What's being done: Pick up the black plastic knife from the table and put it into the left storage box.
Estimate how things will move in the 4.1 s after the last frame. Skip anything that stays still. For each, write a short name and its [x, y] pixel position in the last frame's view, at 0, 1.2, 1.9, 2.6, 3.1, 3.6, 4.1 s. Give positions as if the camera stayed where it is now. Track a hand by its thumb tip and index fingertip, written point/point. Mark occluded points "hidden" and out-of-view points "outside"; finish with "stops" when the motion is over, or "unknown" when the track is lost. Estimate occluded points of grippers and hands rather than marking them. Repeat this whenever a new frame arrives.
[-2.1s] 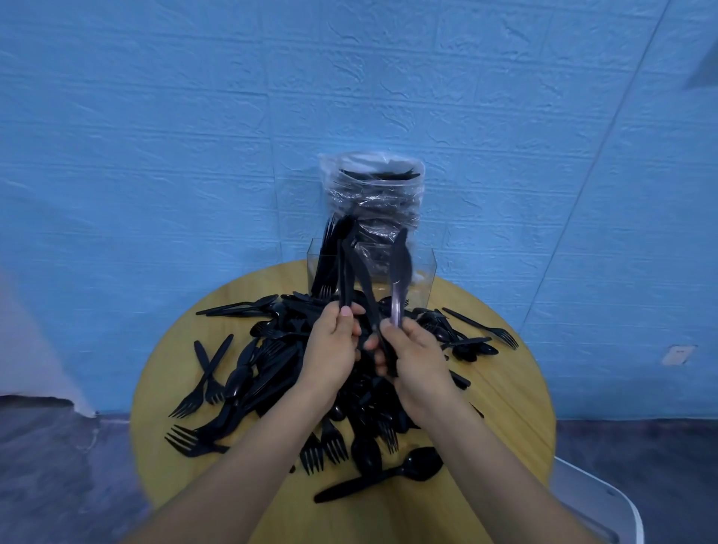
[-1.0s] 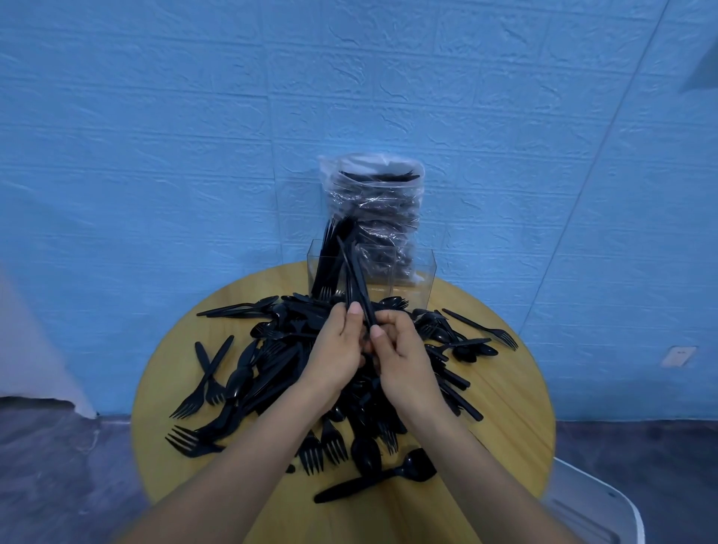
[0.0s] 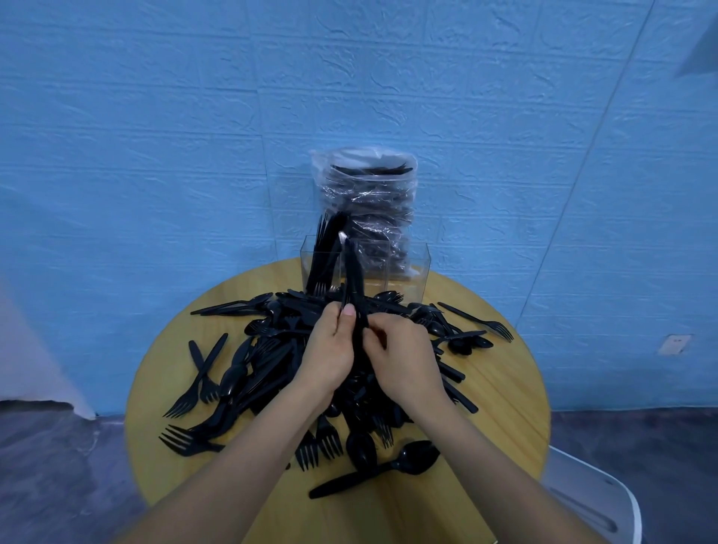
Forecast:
bunch of black plastic knives: [353, 292] [358, 308] [320, 310] [320, 303] [312, 294] [315, 282] [306, 282]
pair of black plastic knives: hidden hidden [380, 311] [371, 312] [405, 284] [354, 307] [333, 287]
left hand: [348, 302]/[360, 321] [357, 322]/[370, 335] [317, 328]/[332, 331] [318, 318]/[332, 319] [313, 303]/[329, 304] [322, 282]/[334, 291] [315, 287]/[322, 292]
right hand: [364, 325]/[358, 337] [355, 291]/[369, 266] [389, 316]/[399, 303] [385, 325]/[390, 330] [409, 303]/[402, 306] [353, 332]/[341, 335] [338, 311]/[325, 323]

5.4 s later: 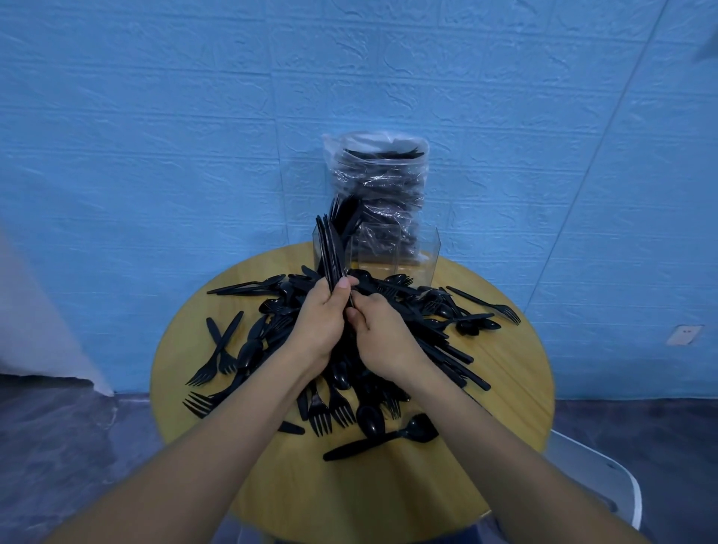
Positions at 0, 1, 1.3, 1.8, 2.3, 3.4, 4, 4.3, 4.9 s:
bunch of black plastic knives: [335, 269] [403, 305] [397, 307] [331, 281] [328, 279] [368, 265] [361, 266] [368, 267] [359, 257]
black plastic knife: hidden hidden hidden [374, 290] [372, 294] [400, 241] [380, 277] [384, 275] [376, 259]
left hand: [345, 277]/[361, 279] [405, 331]/[402, 316] [394, 329]/[399, 321] [329, 295]/[342, 295] [326, 290]/[339, 290] [371, 282]/[378, 285] [368, 278]/[376, 282] [379, 278]/[385, 280] [370, 267]/[379, 264]
right hand: [348, 303]/[339, 307] [396, 257]/[402, 264] [414, 247]/[394, 263] [377, 299]/[390, 287] [373, 298]/[386, 295] [386, 249]/[396, 274] [371, 285]/[374, 268] [387, 281]/[373, 280] [382, 278]/[378, 250]

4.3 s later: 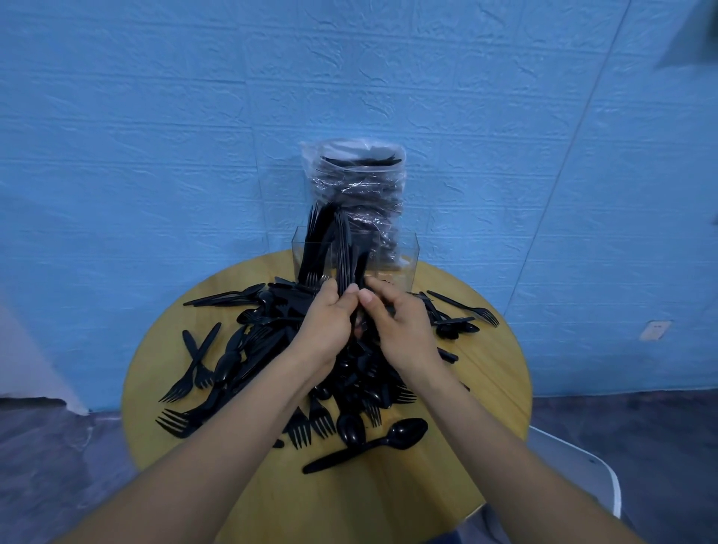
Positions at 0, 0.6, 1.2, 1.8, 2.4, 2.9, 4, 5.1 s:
bunch of black plastic knives: [344, 275] [336, 265] [359, 275] [356, 279] [372, 287] [375, 291] [381, 309] [321, 300]
black plastic knife: [360, 283] [352, 267] [376, 280] [374, 287] [384, 284] hidden hidden hidden
left hand: [356, 286]/[362, 288] [347, 275]/[357, 271] [364, 288]/[377, 292] [366, 290]/[377, 290] [364, 293]/[385, 300] [378, 303]/[378, 316] [376, 328]/[377, 338] [323, 309]/[329, 315]
right hand: [363, 289]/[349, 288] [358, 286]/[354, 258] [381, 275]/[373, 268] [384, 275]/[379, 270] [390, 260]/[388, 263] [379, 248]/[382, 266] [400, 267]/[396, 274] [408, 311]/[401, 309]

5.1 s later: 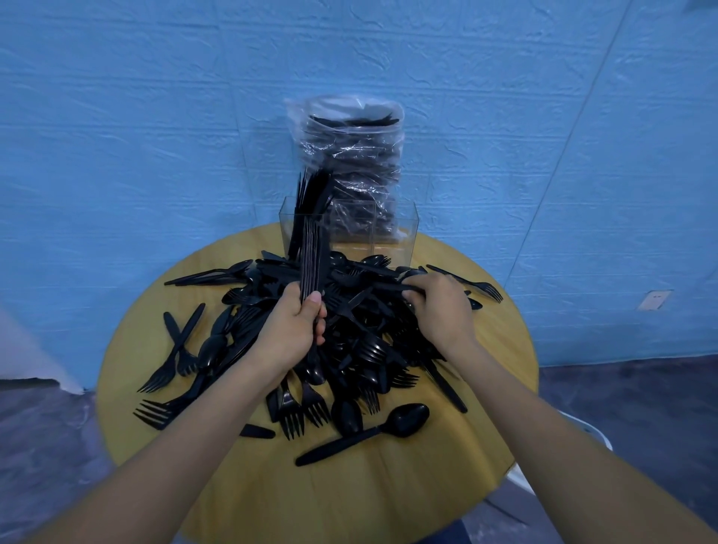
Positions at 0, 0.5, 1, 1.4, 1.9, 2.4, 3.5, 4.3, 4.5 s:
bunch of black plastic knives: [312, 278] [298, 261] [305, 246] [316, 245] [315, 247] [302, 246] [296, 245] [287, 223] [311, 197]
few black plastic knives: [398, 288] [364, 254] [345, 229] [335, 224] [331, 221] [343, 229] [357, 221] hidden hidden
left hand: [315, 287]/[322, 294] [300, 269]/[308, 281] [310, 257]/[316, 269] [320, 256]/[328, 255] [327, 261]/[335, 254] [315, 259]/[324, 254] [310, 259]/[315, 262] [299, 234]/[301, 234] [307, 229]/[307, 212]
right hand: [408, 287]/[400, 285] [386, 266]/[378, 276] [355, 251]/[347, 249] [329, 255]/[327, 246] [326, 252]/[325, 243] [328, 244]/[329, 243] [358, 250]/[345, 258] [323, 220]/[325, 232] [271, 177]/[300, 202]

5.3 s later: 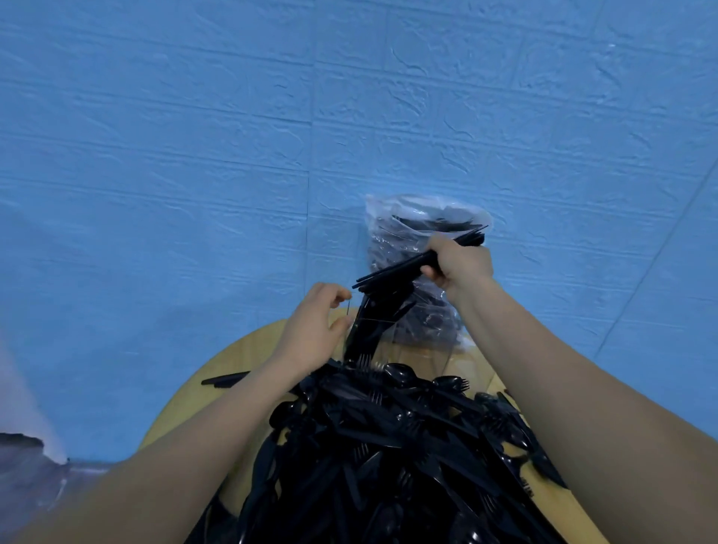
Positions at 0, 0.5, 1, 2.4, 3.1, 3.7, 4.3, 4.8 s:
bunch of black plastic knives: [417, 262] [388, 285] [376, 303] [376, 313] stops
black plastic knife: hidden hidden hidden [516, 494] [553, 445] [544, 444] [523, 423] [500, 428]
small stack of black plastic knives: hidden hidden hidden hidden hidden [426, 396] [495, 419] [484, 434]
left hand: [350, 313]/[350, 293] [350, 318]/[353, 314] [350, 319]/[356, 311] [468, 503]/[464, 475] [469, 424]/[459, 405] [440, 412]/[409, 386] [502, 440]/[517, 428] [487, 441]/[508, 438]
right hand: [426, 249]/[435, 253] [385, 270]/[395, 281] [394, 256]/[395, 261] [516, 509]/[523, 487] [565, 463]/[559, 475] [558, 466]/[552, 477] [518, 444]/[509, 446] [505, 452]/[506, 461]

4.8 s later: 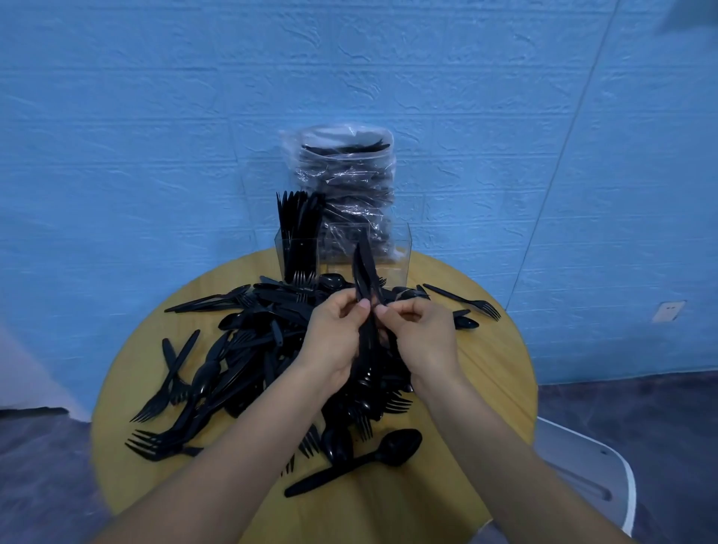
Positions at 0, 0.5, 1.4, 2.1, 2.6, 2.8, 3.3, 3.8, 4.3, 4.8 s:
small stack of black plastic knives: [362, 296] [336, 307] [360, 314] [336, 312] [326, 312] [311, 312] [278, 319] [296, 309] [285, 299] [241, 315]
black plastic knife: hidden [404, 344] [368, 306] hidden hidden hidden hidden hidden hidden hidden
black plastic knife: hidden hidden hidden hidden hidden hidden [378, 312] [327, 280] [293, 301] hidden
left hand: [365, 301]/[380, 296] [336, 293]/[349, 285] [361, 305]/[373, 297] [332, 298]/[346, 295] [323, 300]/[336, 294] [308, 300]/[321, 294] [273, 309]/[288, 304] [291, 298]/[303, 292] [284, 291]/[293, 285] [235, 306]/[244, 298]
right hand: [378, 305]/[378, 311] [406, 316]/[402, 320] [367, 301]/[369, 303] [442, 323]/[424, 302] [428, 313]/[422, 307] [382, 314]/[385, 300] [386, 312]/[377, 303] [357, 296]/[345, 294] [306, 316]/[301, 327] [323, 327]/[336, 301]

